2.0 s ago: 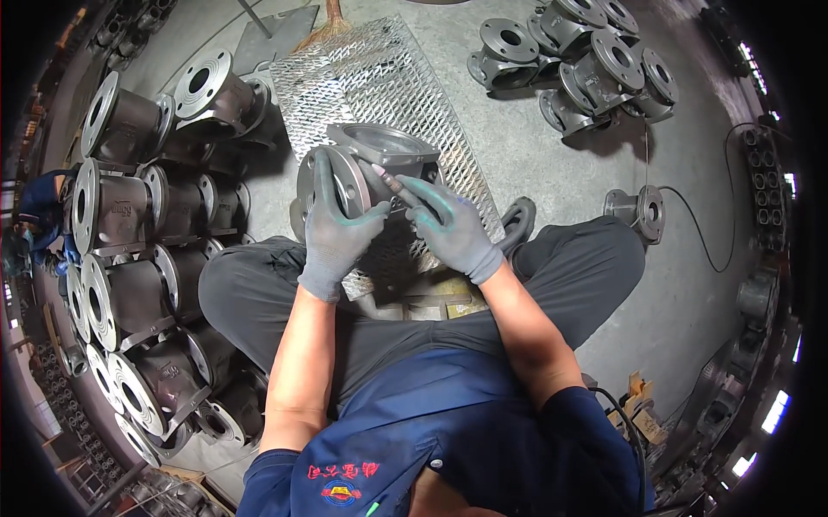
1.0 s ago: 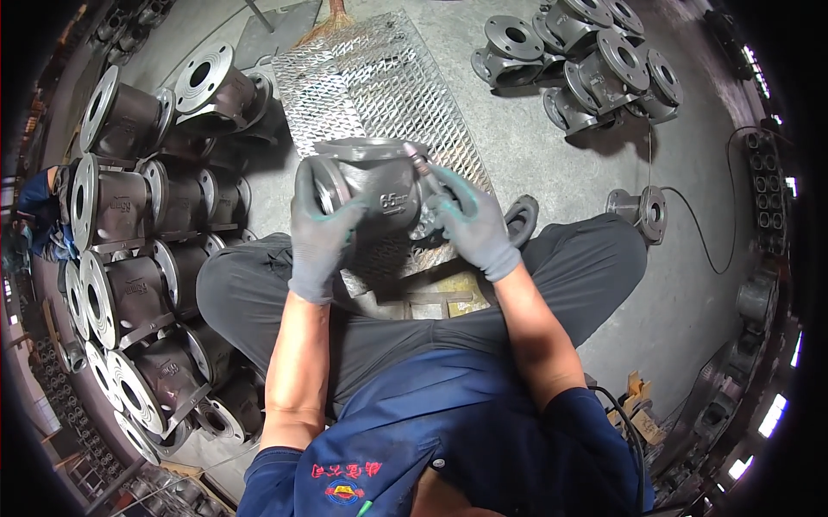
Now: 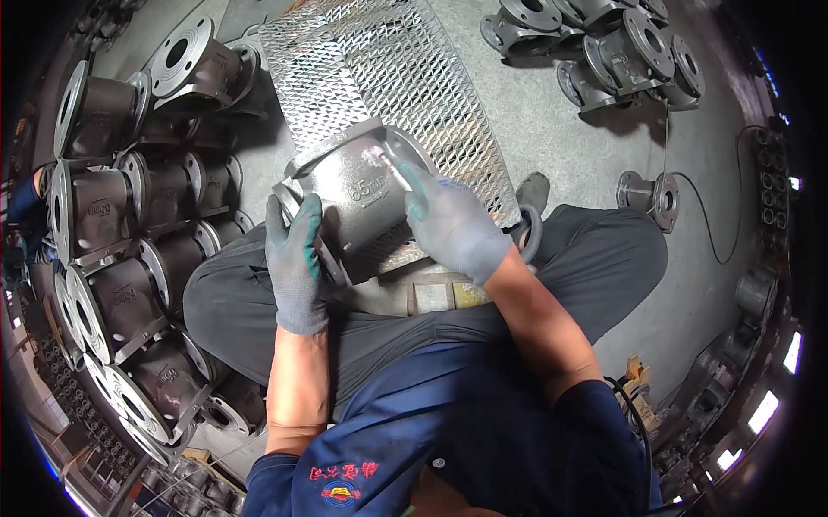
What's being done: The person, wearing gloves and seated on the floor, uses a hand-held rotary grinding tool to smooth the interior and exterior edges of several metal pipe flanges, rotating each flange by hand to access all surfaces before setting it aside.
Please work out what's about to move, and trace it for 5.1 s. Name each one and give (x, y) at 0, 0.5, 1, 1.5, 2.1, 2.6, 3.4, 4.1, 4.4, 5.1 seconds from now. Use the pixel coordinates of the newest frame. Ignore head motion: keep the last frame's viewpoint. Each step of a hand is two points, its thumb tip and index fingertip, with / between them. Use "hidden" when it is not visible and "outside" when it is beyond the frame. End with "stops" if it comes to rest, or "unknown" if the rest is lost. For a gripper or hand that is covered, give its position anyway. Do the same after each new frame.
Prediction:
grey cast metal flanged valve body: (353, 196) (361, 195) (366, 194) (368, 187) (372, 185) (371, 185) (376, 184) (375, 185) (372, 185) (376, 172)
pen-shaped rotary grinder with hose: (406, 184) (416, 183) (459, 189) (440, 203) (439, 206) (440, 212) (453, 197) (455, 206) (465, 198) (455, 183)
left hand: (307, 206)/(309, 192) (312, 201)/(298, 189) (340, 208)/(297, 189) (334, 207)/(291, 190) (332, 201)/(304, 180) (333, 199)/(296, 181) (358, 197)/(295, 180) (361, 194)/(301, 178) (363, 193)/(317, 172) (370, 208)/(300, 157)
right hand: (412, 201)/(397, 158) (416, 204)/(402, 160) (467, 211)/(456, 171) (446, 224)/(440, 184) (446, 231)/(437, 185) (445, 233)/(440, 191) (455, 216)/(452, 177) (459, 226)/(451, 191) (474, 212)/(465, 175) (460, 199)/(446, 164)

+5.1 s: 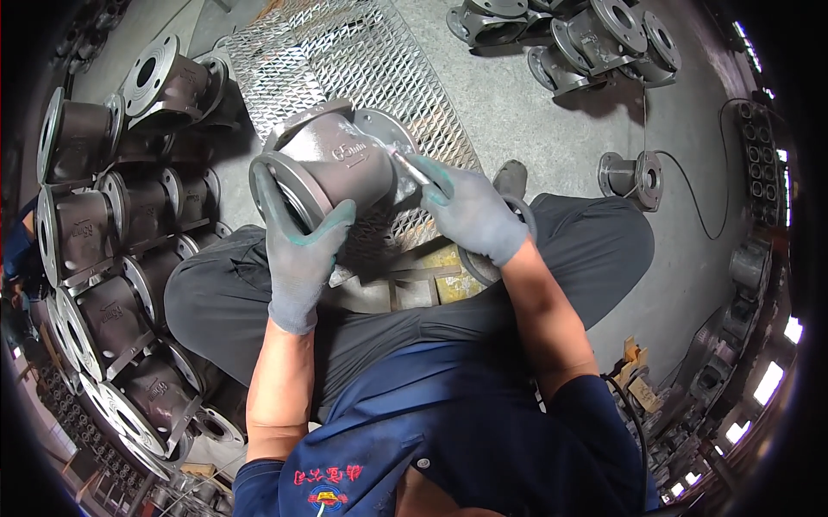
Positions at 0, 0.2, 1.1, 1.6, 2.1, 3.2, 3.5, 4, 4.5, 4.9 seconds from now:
grey cast metal flanged valve body: (336, 172) (332, 170) (339, 166) (334, 171) (331, 174) (324, 164) (324, 165) (326, 166) (323, 158) (330, 150)
pen-shaped rotary grinder with hose: (419, 176) (406, 169) (442, 176) (445, 174) (448, 194) (461, 146) (448, 155) (439, 153) (457, 144) (463, 141)
left hand: (333, 208)/(262, 164) (329, 210)/(257, 163) (364, 234)/(303, 153) (357, 233)/(299, 156) (358, 233)/(295, 160) (325, 237)/(272, 163) (306, 241)/(268, 164) (307, 244)/(271, 168) (326, 227)/(274, 147) (344, 215)/(291, 130)
right hand: (425, 191)/(409, 157) (408, 183)/(389, 149) (448, 190)/(440, 154) (450, 187)/(431, 159) (453, 201)/(436, 177) (468, 147)/(456, 142) (454, 161)/(436, 155) (442, 160)/(419, 154) (467, 147)/(457, 143) (473, 164)/(465, 133)

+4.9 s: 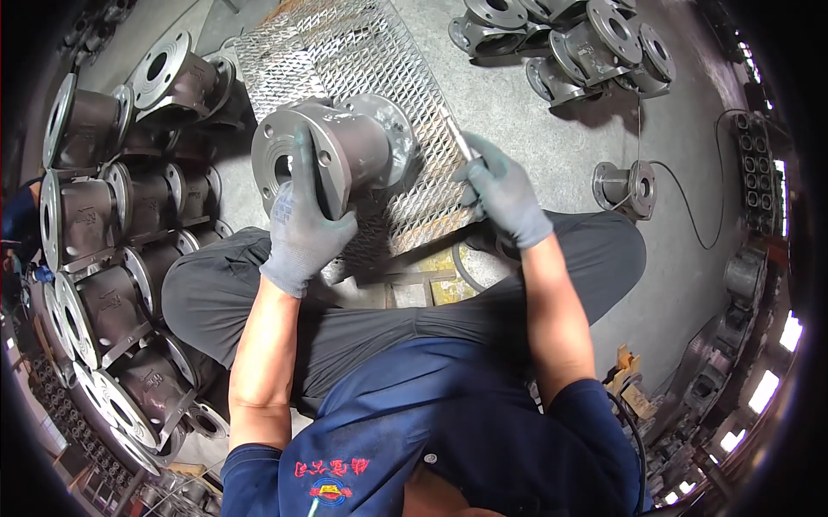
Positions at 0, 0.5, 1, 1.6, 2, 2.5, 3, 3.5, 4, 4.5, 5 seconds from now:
grey cast metal flanged valve body: (336, 149) (337, 191) (327, 188) (327, 190) (323, 190) (328, 198) (328, 198) (326, 198) (318, 204) (321, 201) (325, 217)
pen-shaped rotary grinder with hose: (463, 146) (421, 221) (401, 189) (410, 191) (407, 193) (394, 213) (388, 207) (399, 190) (357, 164) (376, 160) (417, 217)
left hand: (347, 212)/(301, 127) (314, 198)/(268, 169) (325, 217)/(260, 188) (323, 215)/(256, 183) (314, 214)/(258, 187) (306, 208)/(250, 186) (291, 204)/(249, 192) (343, 259)/(249, 196) (348, 258)/(255, 197) (346, 255)/(263, 190) (285, 242)/(245, 199)
right hand: (471, 169)/(465, 139) (431, 242)/(416, 198) (408, 201)/(390, 170) (417, 202)/(394, 172) (415, 208)/(394, 175) (403, 238)/(395, 190) (396, 229)/(391, 187) (412, 213)/(392, 174) (372, 174)/(347, 176) (400, 170)/(362, 150) (436, 243)/(419, 198)

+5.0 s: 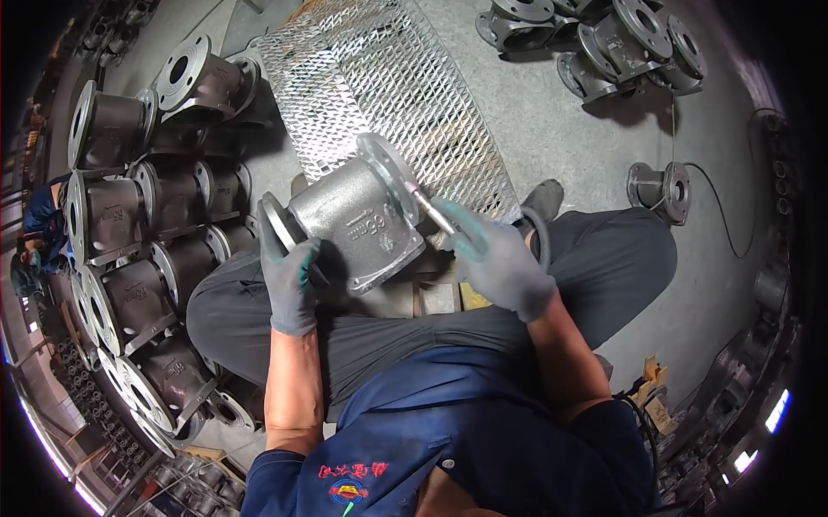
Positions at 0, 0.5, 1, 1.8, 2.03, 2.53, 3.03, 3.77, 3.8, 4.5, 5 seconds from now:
grey cast metal flanged valve body: (349, 217) (348, 220) (351, 219) (353, 219) (353, 218) (355, 218) (356, 213) (349, 210) (346, 209) (343, 207) (346, 162)
pen-shaped rotary grinder with hose: (440, 220) (412, 214) (410, 193) (428, 211) (427, 206) (435, 215) (442, 216) (427, 227) (425, 224) (421, 216) (418, 137)
left hand: (308, 242)/(270, 199) (315, 248)/(276, 200) (319, 245)/(279, 200) (333, 237)/(279, 194) (335, 239)/(286, 195) (339, 233)/(287, 194) (349, 235)/(277, 193) (323, 244)/(271, 191) (319, 242)/(268, 190) (317, 231)/(274, 179) (302, 134)/(296, 90)
right hand: (459, 246)/(442, 199) (427, 231)/(414, 191) (414, 204)/(401, 180) (436, 230)/(425, 192) (436, 225)/(427, 188) (444, 244)/(437, 199) (447, 238)/(441, 198) (439, 247)/(430, 211) (438, 246)/(429, 209) (437, 227)/(426, 204) (436, 126)/(425, 123)

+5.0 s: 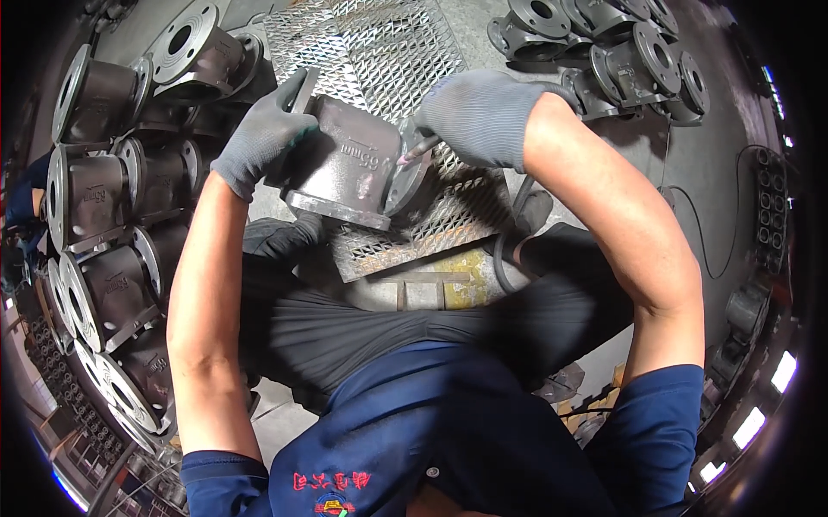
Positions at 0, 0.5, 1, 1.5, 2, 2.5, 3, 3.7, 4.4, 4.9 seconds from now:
grey cast metal flanged valve body: (349, 158) (336, 145) (337, 144) (336, 145) (335, 147) (338, 148) (336, 148) (340, 148) (339, 148) (335, 153)
pen-shaped rotary grinder with hose: (432, 142) (412, 123) (407, 132) (407, 138) (404, 150) (402, 158) (401, 170) (403, 164) (399, 153) (425, 121)
left hand: (307, 124)/(303, 75) (299, 106)/(310, 69) (313, 96)/(317, 64) (313, 99)/(319, 63) (315, 98)/(317, 63) (316, 103)/(321, 68) (316, 97)/(319, 62) (322, 98)/(319, 62) (327, 99)/(326, 63) (286, 123)/(297, 77)
right hand: (452, 134)/(440, 129) (404, 138)/(408, 134) (401, 165)/(404, 162) (398, 162)/(403, 161) (397, 160)/(400, 160) (414, 155)/(411, 154) (417, 159)/(415, 159) (417, 154)/(411, 154) (420, 152)/(417, 149) (456, 115)/(438, 110)

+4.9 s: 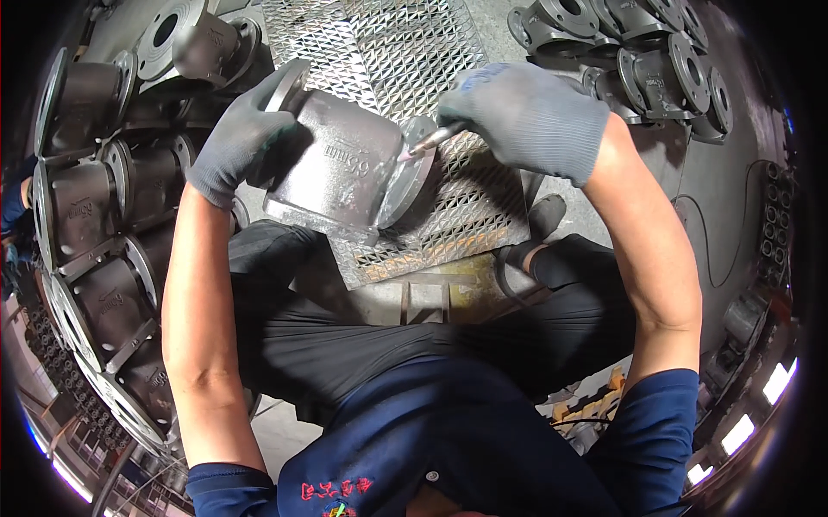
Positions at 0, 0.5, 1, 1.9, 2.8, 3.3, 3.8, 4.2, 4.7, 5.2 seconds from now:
grey cast metal flanged valve body: (343, 159) (330, 159) (328, 161) (337, 161) (350, 155) (348, 160) (341, 187) (335, 193) (344, 191) (348, 193)
pen-shaped rotary grinder with hose: (448, 132) (401, 145) (398, 151) (412, 139) (425, 147) (440, 158) (428, 221) (426, 225) (423, 219) (421, 208)
left hand: (286, 126)/(300, 70) (276, 129)/(290, 76) (274, 125)/(288, 76) (282, 127)/(296, 70) (296, 113)/(303, 63) (298, 121)/(298, 75) (279, 175)/(262, 122) (287, 196)/(270, 147) (290, 191)/(260, 141) (296, 189)/(249, 142)
right hand: (484, 128)/(464, 120) (421, 119)/(413, 118) (414, 127)/(416, 127) (421, 112)/(421, 111) (443, 132)/(442, 132) (470, 160)/(448, 139) (443, 249)/(435, 206) (435, 249)/(425, 210) (435, 238)/(420, 204) (433, 232)/(426, 196)

